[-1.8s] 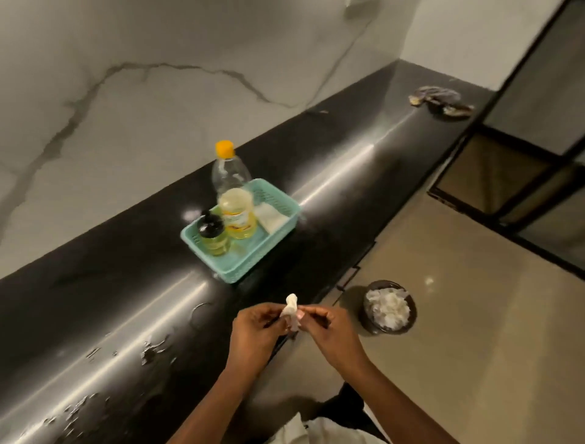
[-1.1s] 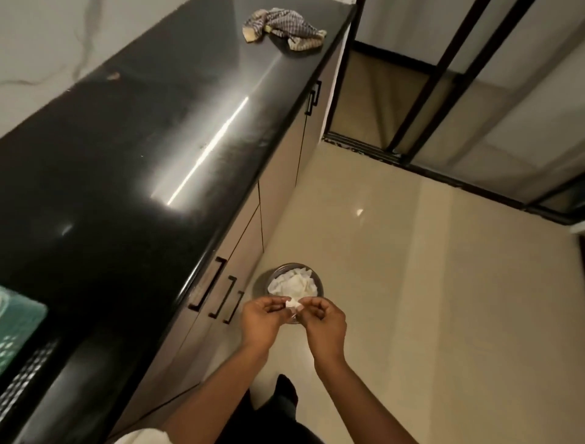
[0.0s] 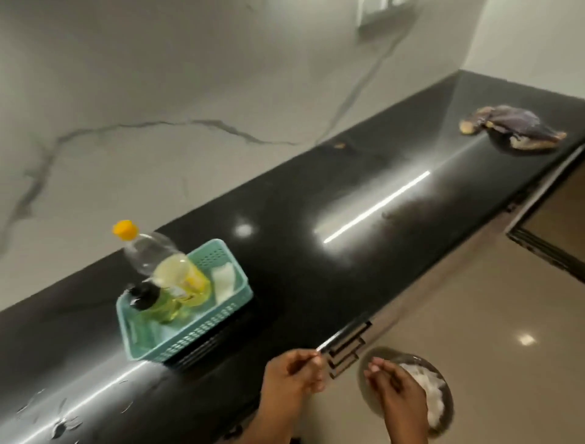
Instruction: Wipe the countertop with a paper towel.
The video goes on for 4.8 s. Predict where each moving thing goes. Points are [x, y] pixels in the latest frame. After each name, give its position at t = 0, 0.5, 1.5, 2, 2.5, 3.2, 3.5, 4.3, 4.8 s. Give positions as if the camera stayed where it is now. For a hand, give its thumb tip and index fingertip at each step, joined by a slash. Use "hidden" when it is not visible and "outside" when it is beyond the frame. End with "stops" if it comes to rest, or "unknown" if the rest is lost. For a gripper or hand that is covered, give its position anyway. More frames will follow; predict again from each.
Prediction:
teal plastic basket with bottles: [186, 306] [186, 306] [177, 237] [174, 231] stops
folded white paper towel: [223, 282] [223, 282] [223, 282] [223, 282] [191, 229] [178, 230] [107, 232] [123, 351] outside
left hand: [323, 364]/[319, 362] [127, 348]/[119, 344] [130, 268]/[131, 268] [120, 257]/[118, 259] [69, 327]/[67, 324] [54, 346]/[56, 343] [25, 364]/[30, 359] outside outside
right hand: [370, 376]/[369, 370] [242, 281]/[251, 275] [220, 218]/[220, 213] [194, 211]/[198, 204] [188, 224]/[201, 216] [174, 221]/[182, 220] [119, 219]/[119, 220] [77, 422]/[111, 364] outside

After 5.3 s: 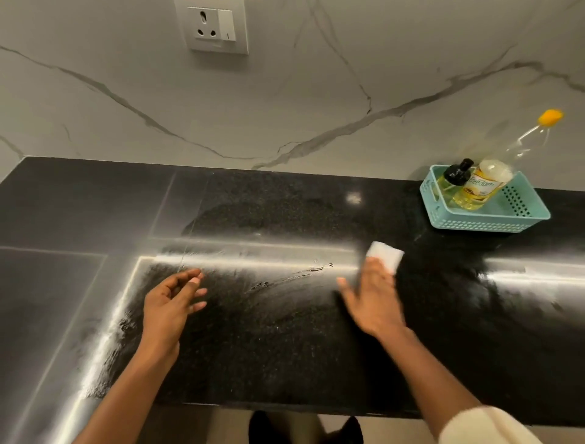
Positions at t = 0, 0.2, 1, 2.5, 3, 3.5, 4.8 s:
folded white paper towel: [384, 258] [224, 280] [366, 297] [325, 247] [429, 266] [149, 338] [236, 308]
left hand: [195, 279]/[197, 271] [183, 280]/[187, 270] [184, 276]/[189, 269] [194, 259]/[199, 250] [150, 265]/[156, 256] [149, 265]/[156, 256] [137, 278]/[143, 267]
right hand: [341, 277]/[371, 268] [192, 334]/[217, 290] [316, 320]/[351, 302] [294, 275]/[321, 252] [378, 261]/[413, 273] [126, 415]/[133, 354] [244, 306]/[237, 290]

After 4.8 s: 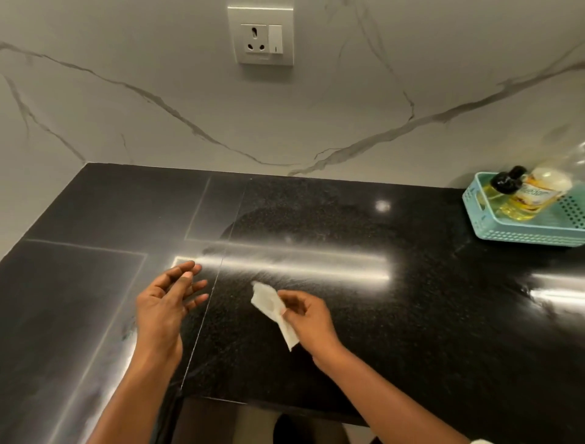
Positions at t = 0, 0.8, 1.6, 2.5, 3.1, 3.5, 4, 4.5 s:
folded white paper towel: [274, 311] [159, 339] [318, 213] [571, 341] [200, 340] outside [267, 332] outside
left hand: [187, 277]/[191, 267] [147, 296]/[153, 285] [158, 298]/[164, 287] [184, 290]/[191, 280] [214, 274]/[220, 264] [248, 266]/[253, 257] [285, 272]/[292, 264] [294, 264]/[302, 256]
right hand: [282, 309]/[275, 293] [147, 414]/[151, 357] [279, 237]/[311, 219] [504, 317]/[548, 334] [188, 382]/[201, 351] [536, 370]/[570, 373] [244, 387]/[252, 350] [579, 391]/outside

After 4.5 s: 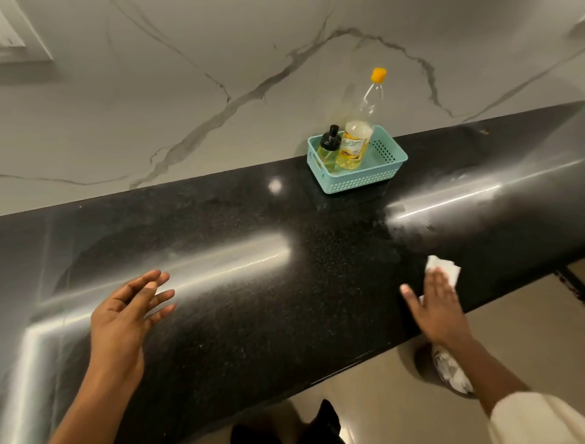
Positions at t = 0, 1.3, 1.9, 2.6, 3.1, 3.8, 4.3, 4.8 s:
folded white paper towel: [441, 273] [441, 213] [290, 275] [241, 250] [297, 216] [122, 372] [244, 194] [100, 308]
left hand: [144, 288]/[153, 275] [154, 324]/[168, 308] [202, 288]/[208, 275] [183, 298]/[183, 285] [153, 313]/[155, 299] [104, 342]/[108, 323] [120, 364]/[122, 349] [82, 354]/[90, 338]
right hand: [406, 286]/[432, 273] [402, 214]/[426, 214] [287, 328]/[284, 286] [221, 304]/[232, 263] [279, 246]/[290, 220] outside/[118, 393] [206, 212]/[237, 200] [91, 357]/[107, 321]

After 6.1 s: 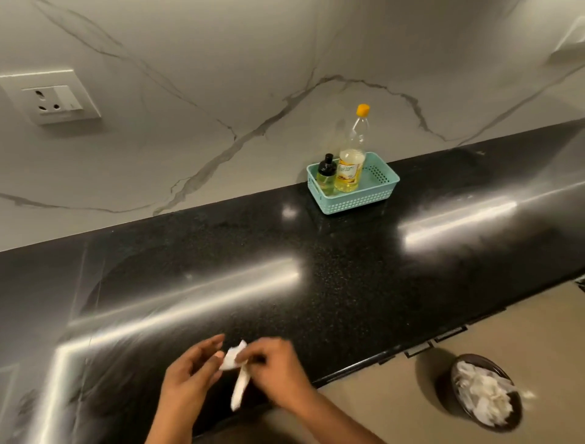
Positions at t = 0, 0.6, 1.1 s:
folded white paper towel: [238, 368] [483, 376] outside
left hand: [222, 356]/[224, 338] [486, 364]/[495, 363] outside
right hand: [249, 366]/[234, 361] [484, 384]/[492, 334] outside

